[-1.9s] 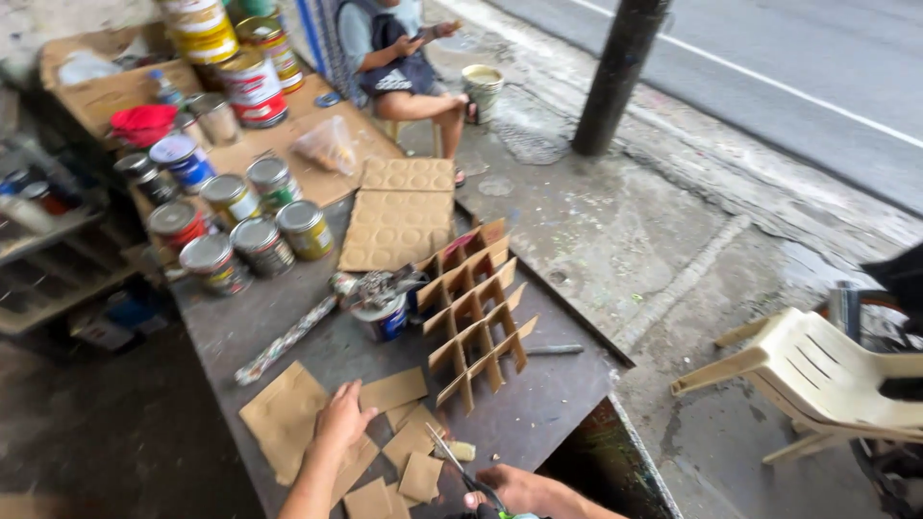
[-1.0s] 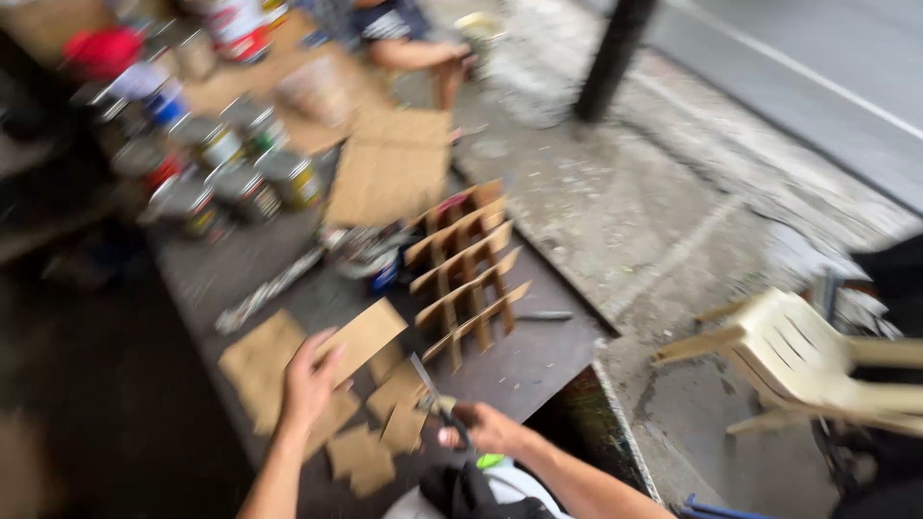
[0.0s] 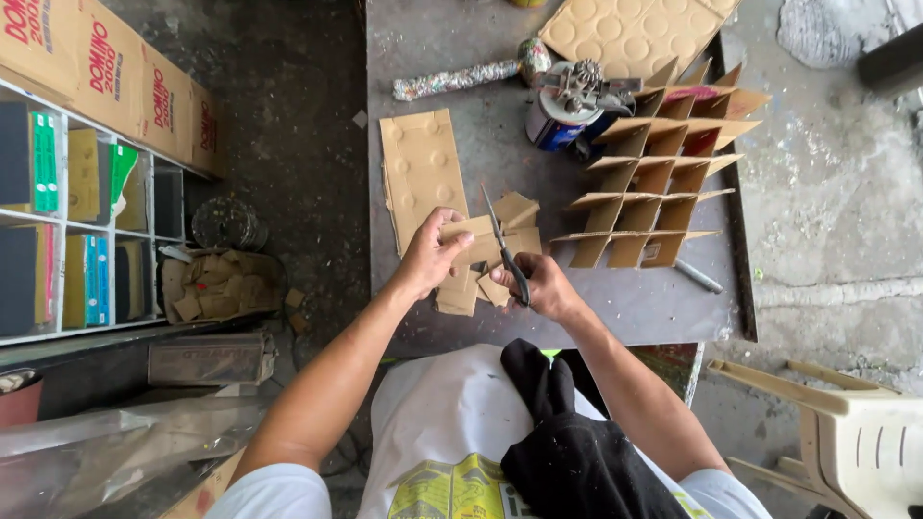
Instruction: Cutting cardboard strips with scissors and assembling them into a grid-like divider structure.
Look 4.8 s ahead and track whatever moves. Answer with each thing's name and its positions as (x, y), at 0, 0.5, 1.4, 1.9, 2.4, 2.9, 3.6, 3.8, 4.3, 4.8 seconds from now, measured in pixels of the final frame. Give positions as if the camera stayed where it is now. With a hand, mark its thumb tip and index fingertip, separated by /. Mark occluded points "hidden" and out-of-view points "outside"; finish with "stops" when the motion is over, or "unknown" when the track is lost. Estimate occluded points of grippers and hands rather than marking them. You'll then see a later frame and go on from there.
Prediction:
black-handled scissors: (506, 257) (610, 323) (619, 310) (615, 296) stops
small knife with taped handle: (536, 286) (536, 286) (536, 286) (536, 286) (551, 283) (573, 290) (574, 287) (563, 291) stops
plain cardboard strip: (469, 239) (434, 299) (454, 304) hidden hidden hidden hidden hidden hidden hidden
bunch of small cardboard squares: (469, 288) (469, 288) (469, 288) (469, 288) (459, 288) (472, 302) (467, 286) (440, 245) (462, 310) (478, 327)
left hand: (469, 235)/(457, 220) (437, 303)/(431, 264) (456, 319)/(460, 261) (456, 315)/(455, 261) (450, 268)/(440, 261) (464, 321)/(454, 275) (461, 288)/(449, 249) (448, 260)/(430, 226) (468, 332)/(447, 295) (489, 331)/(482, 309)
right hand: (485, 282)/(508, 294) (592, 349)/(620, 339) (603, 339)/(634, 330) (538, 300)/(558, 284) (558, 298)/(568, 292) (567, 302)/(582, 309) (563, 297)/(581, 307) (551, 300)/(569, 310) stops

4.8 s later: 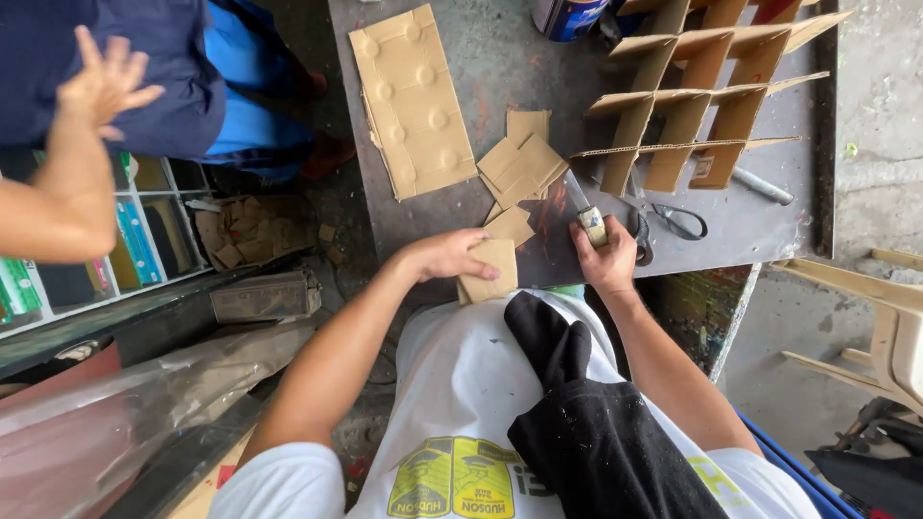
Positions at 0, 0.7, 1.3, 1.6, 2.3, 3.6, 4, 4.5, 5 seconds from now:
small knife with taped handle: (587, 215) (594, 215) (598, 222) (602, 222) (611, 231) (629, 238) (576, 245) (478, 285) (414, 308)
bunch of small cardboard squares: (489, 270) (496, 279) (508, 251) (507, 234) (512, 190) (529, 129) (487, 182) (308, 212) (225, 241)
left hand: (500, 276)/(493, 248) (514, 283)/(499, 276) (524, 264)/(506, 221) (526, 246)/(492, 211) (517, 215)/(544, 147) (555, 152)/(508, 115) (484, 219)/(469, 188) (247, 244)/(246, 239) (262, 253)/(251, 268)
right hand: (572, 228)/(594, 239) (573, 228)/(596, 240) (574, 228)/(597, 239) (575, 231)/(597, 241) (576, 229)/(598, 240) (579, 230)/(600, 241) (573, 228)/(595, 237) (575, 225)/(597, 231) (552, 242)/(583, 250)

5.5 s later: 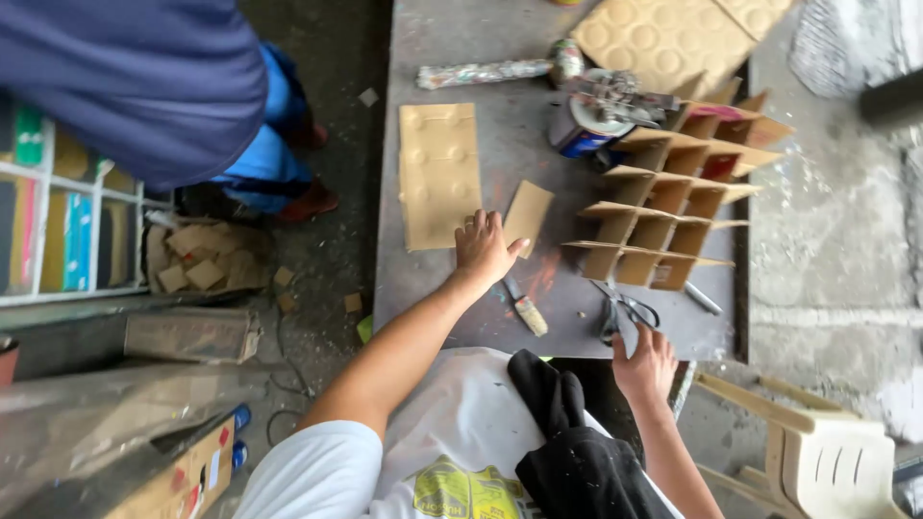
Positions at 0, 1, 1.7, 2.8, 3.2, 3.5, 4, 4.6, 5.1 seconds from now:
black-handled scissors: (623, 306) (614, 331) (499, 341) (513, 292) (512, 290) (511, 277) (572, 307) (593, 304) (594, 302)
layered cardboard strip: (526, 218) (487, 218) (464, 217) (491, 232) (492, 233) (480, 237) (497, 230) (512, 223) (142, 247)
left hand: (523, 243)/(497, 218) (463, 225)/(455, 203) (436, 232)/(422, 210) (462, 241)/(452, 217) (464, 241)/(456, 217) (463, 244)/(458, 216) (493, 231)/(484, 200) (500, 231)/(489, 218) (176, 247)/(155, 275)
right hand: (614, 335)/(635, 323) (616, 353)/(616, 360) (531, 354)/(528, 360) (500, 327)/(509, 313) (494, 312)/(508, 314) (491, 298)/(510, 305) (559, 337)/(567, 331) (598, 339)/(613, 333) (553, 328)/(566, 318)

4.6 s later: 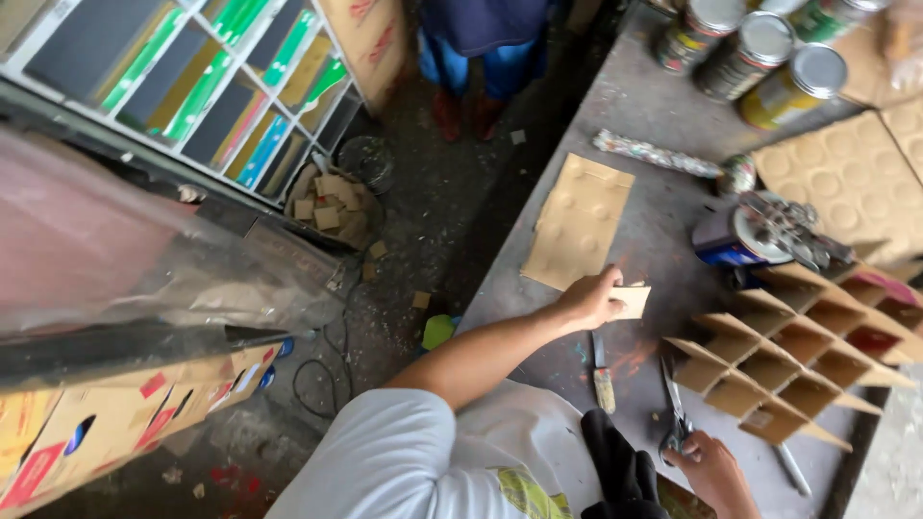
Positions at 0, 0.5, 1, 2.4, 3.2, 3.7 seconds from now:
small knife with taped handle: (601, 378) (601, 378) (615, 369) (686, 358) (673, 316) (653, 296)
layered cardboard strip: (627, 301) (322, 179) hidden hidden hidden hidden
dimpled cardboard sheet: (578, 222) (578, 222) (578, 222) (589, 278) stops
left hand: (617, 302)/(612, 286) (351, 191)/(321, 205) (630, 264)/(598, 215) (584, 279)/(592, 270) (590, 281)/(584, 277) (594, 288)/(591, 278)
right hand: (667, 452)/(684, 456) (627, 417)/(643, 414) (604, 388)/(613, 388) (650, 364)/(636, 362) (630, 328)/(637, 329) (616, 313)/(625, 317)

